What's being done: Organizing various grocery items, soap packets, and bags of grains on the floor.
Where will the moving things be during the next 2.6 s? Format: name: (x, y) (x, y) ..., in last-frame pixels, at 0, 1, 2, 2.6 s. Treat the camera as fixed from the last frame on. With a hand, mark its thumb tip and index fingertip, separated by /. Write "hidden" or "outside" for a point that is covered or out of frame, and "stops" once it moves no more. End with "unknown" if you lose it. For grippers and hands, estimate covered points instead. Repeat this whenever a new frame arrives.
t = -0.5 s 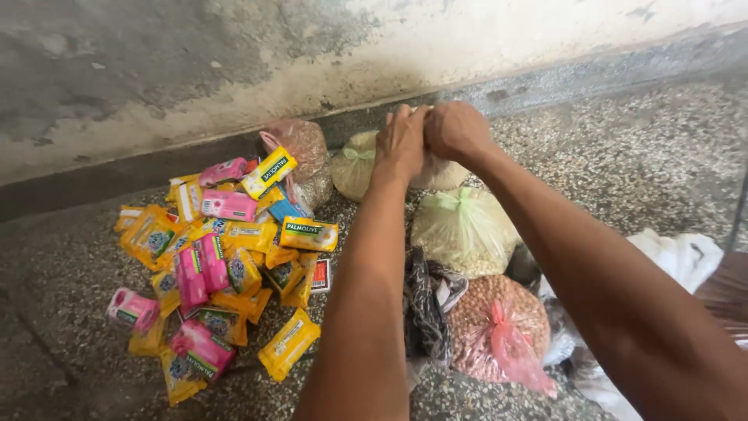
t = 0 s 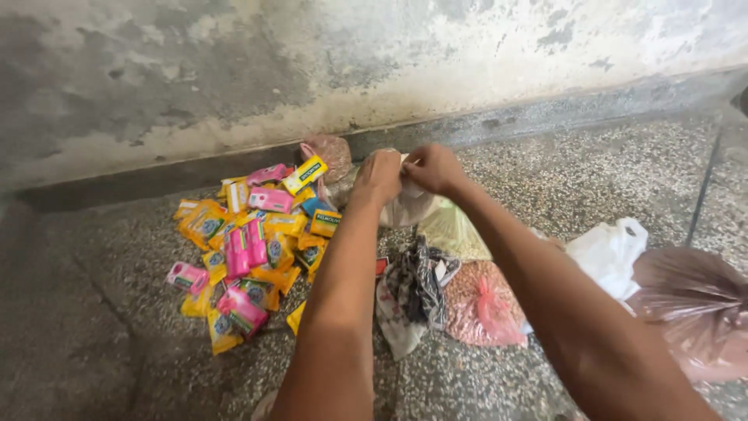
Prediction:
clear bag of beige grain: (407, 201) (408, 214) (403, 219) (407, 222)
crumpled black and white printed plastic bag: (414, 292) hidden (421, 168) (425, 185)
left hand: (393, 170)/(396, 168) (396, 188)/(388, 184) (393, 193)/(399, 184) (389, 176)/(383, 183)
right hand: (406, 166)/(409, 166) (443, 197)/(413, 190) (416, 195)/(423, 171) (430, 195)/(418, 197)

